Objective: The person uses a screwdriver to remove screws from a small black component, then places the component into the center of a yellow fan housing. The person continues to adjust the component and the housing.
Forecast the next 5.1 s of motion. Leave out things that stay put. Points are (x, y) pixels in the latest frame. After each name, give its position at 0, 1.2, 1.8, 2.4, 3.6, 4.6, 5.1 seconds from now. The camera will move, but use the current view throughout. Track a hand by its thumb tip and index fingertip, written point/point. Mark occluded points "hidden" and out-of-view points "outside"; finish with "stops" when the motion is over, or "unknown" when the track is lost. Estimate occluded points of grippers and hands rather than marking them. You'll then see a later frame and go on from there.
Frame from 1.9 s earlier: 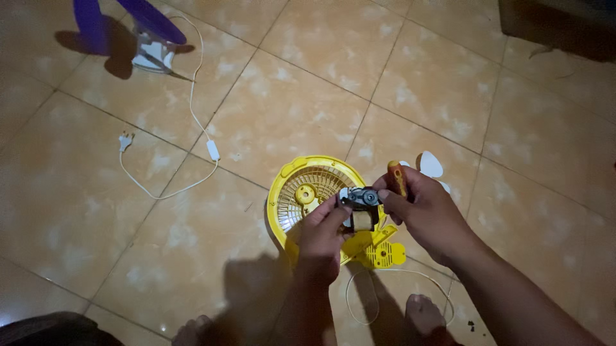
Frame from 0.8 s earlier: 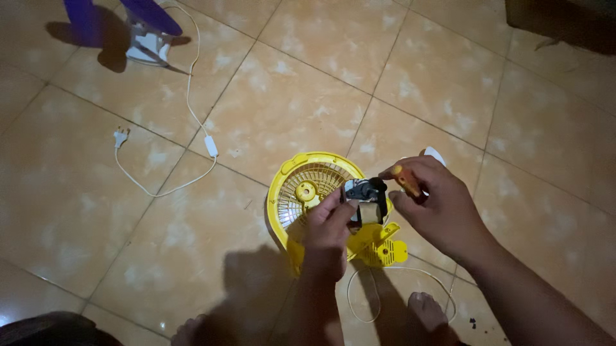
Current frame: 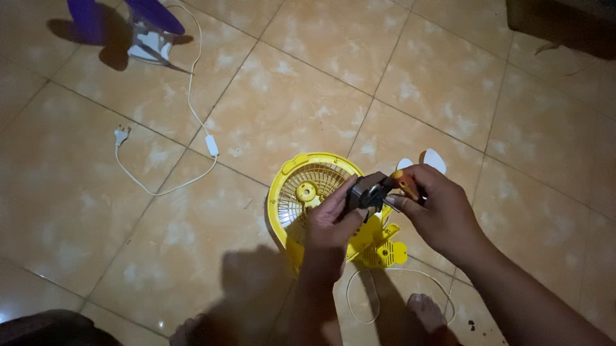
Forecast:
small black fan motor: (370, 193) (380, 196) (373, 195) (380, 200) (326, 225) (306, 248) (302, 250)
orange-handled screwdriver: (407, 185) (419, 188) (412, 180) (410, 180) hidden (255, 212) (252, 211)
yellow fan housing: (318, 201) (318, 201) (318, 201) (318, 201) (338, 205) (353, 209) (353, 209)
left hand: (363, 210)/(359, 177) (372, 214)/(365, 178) (359, 213)/(358, 181) (374, 209)/(368, 188) (316, 225)/(322, 219) (299, 250)/(307, 246) (291, 255)/(299, 250)
right hand: (390, 201)/(397, 183) (391, 211)/(390, 180) (399, 207)/(392, 175) (399, 192)/(392, 191) (378, 211)/(394, 206) (259, 213)/(260, 211) (255, 211)/(259, 208)

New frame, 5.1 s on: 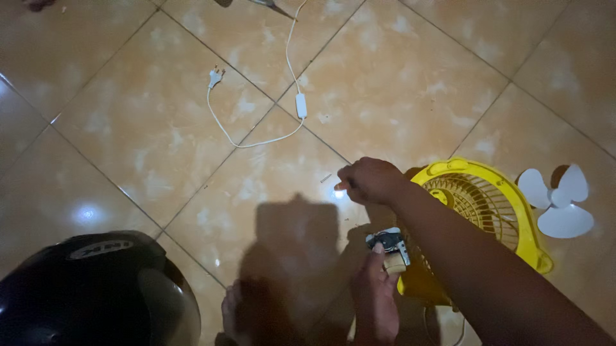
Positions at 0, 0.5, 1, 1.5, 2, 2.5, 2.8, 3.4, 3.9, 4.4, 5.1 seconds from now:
small black fan motor: (388, 248) (389, 247) (410, 243) (434, 247) (433, 245) (435, 248) (426, 245) (434, 247) (436, 247) (449, 253) (449, 249)
orange-handled screwdriver: (341, 186) (340, 184) (476, 182) (507, 250) (490, 255) (494, 255) (501, 262) (481, 257) (495, 250) (569, 274) (493, 249)
small metal screw: hidden hidden (453, 184) (463, 243) (456, 246) (461, 246) hidden hidden hidden (515, 262) (466, 251)
left hand: (376, 251)/(383, 245) (380, 251)/(387, 247) (403, 244)/(409, 248) (433, 256)/(434, 237) (432, 257)/(431, 236) (440, 259)/(435, 235) (424, 245)/(427, 232) (426, 252)/(433, 241) (436, 254)/(436, 238) (458, 260)/(453, 243) (462, 258)/(455, 248)
right hand: (345, 188)/(349, 186) (337, 187)/(349, 185) (453, 192)/(460, 188) (477, 246)/(474, 249) (464, 250)/(463, 247) (469, 247)/(470, 246) (472, 253)/(470, 245) (456, 251)/(453, 248) (466, 248)/(476, 254) (533, 286)/(539, 278) (478, 258)/(493, 250)

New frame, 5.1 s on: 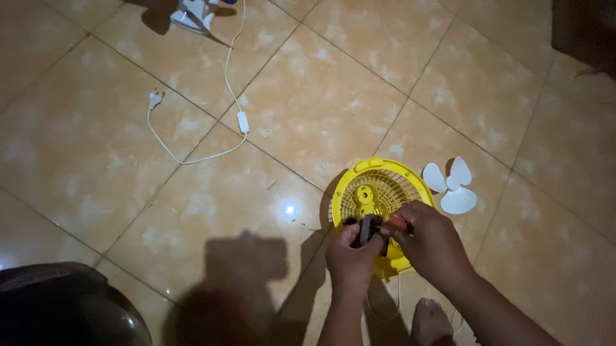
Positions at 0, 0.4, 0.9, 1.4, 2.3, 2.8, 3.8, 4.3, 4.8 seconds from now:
small black fan motor: (369, 232) (364, 232) (366, 233) (367, 234) (365, 235) (365, 226) (365, 221) stops
orange-handled screwdriver: (397, 223) (396, 227) (391, 231) (392, 223) (386, 223) (473, 238) (425, 234) stops
left hand: (379, 236)/(373, 230) (376, 234)/(363, 222) (377, 237)/(361, 229) (379, 239)/(364, 228) (376, 243)/(371, 233) (373, 228)/(371, 215) (375, 223)/(370, 208) (378, 226)/(365, 210) (378, 221)/(364, 203)
right hand: (388, 233)/(397, 224) (388, 236)/(393, 228) (383, 237)/(394, 235) (384, 235)/(395, 229) (373, 234)/(386, 222) (472, 238)/(473, 232) (420, 248)/(422, 224) (423, 245)/(422, 224) (421, 243)/(435, 230)

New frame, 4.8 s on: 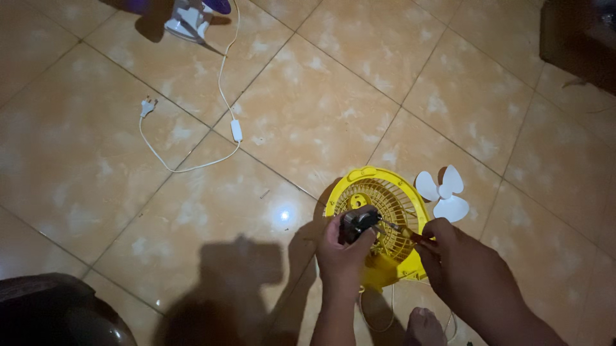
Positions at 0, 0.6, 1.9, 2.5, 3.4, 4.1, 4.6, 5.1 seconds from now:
small black fan motor: (358, 224) (360, 223) (367, 221) stops
left hand: (372, 228)/(357, 210) (371, 230)/(357, 211) (380, 229)/(361, 209) (383, 226)/(368, 208) (383, 231)/(368, 213) (383, 229)/(366, 209) (383, 228)/(368, 210) (386, 230)/(370, 214)
right hand: (415, 251)/(428, 237) (419, 254)/(433, 239) (418, 243)/(435, 236) (421, 241)/(440, 235) (418, 242)/(437, 248) (418, 233)/(426, 245) (415, 240)/(434, 245) (418, 247)/(429, 238)

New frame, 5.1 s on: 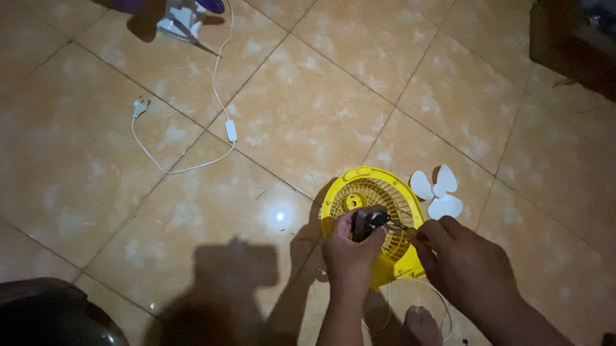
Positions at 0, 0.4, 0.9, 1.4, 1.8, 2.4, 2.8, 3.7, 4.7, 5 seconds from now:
left hand: (382, 231)/(366, 215) (382, 231)/(367, 216) (385, 231)/(374, 213) (385, 233)/(376, 218) (386, 235)/(377, 222) (381, 222)/(374, 215) (382, 226)/(380, 214) (385, 223)/(366, 203) stops
right hand: (414, 247)/(425, 238) (419, 233)/(423, 239) (412, 240)/(427, 245) (421, 258)/(429, 249) (416, 253)/(426, 250) (419, 249)/(417, 224) (413, 246)/(413, 223) (414, 242)/(426, 218) (419, 243)/(430, 243) (412, 245)/(426, 229)

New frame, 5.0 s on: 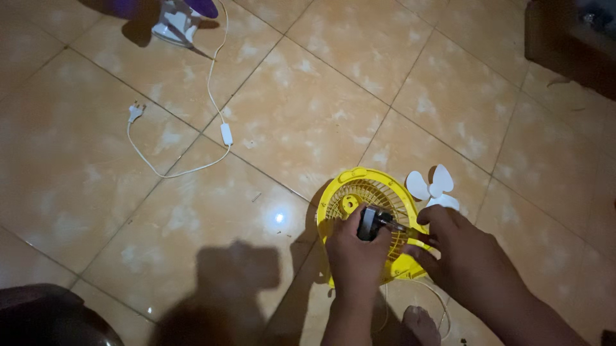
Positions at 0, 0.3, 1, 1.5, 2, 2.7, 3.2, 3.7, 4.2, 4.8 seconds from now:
right hand: (408, 246)/(421, 229) (411, 243)/(425, 238) (408, 241)/(426, 240) (408, 248)/(422, 236) (409, 238)/(421, 233) (411, 245)/(418, 232) (413, 231)/(414, 249) (409, 237)/(420, 249) (404, 245)/(418, 240) (405, 244)/(419, 234)

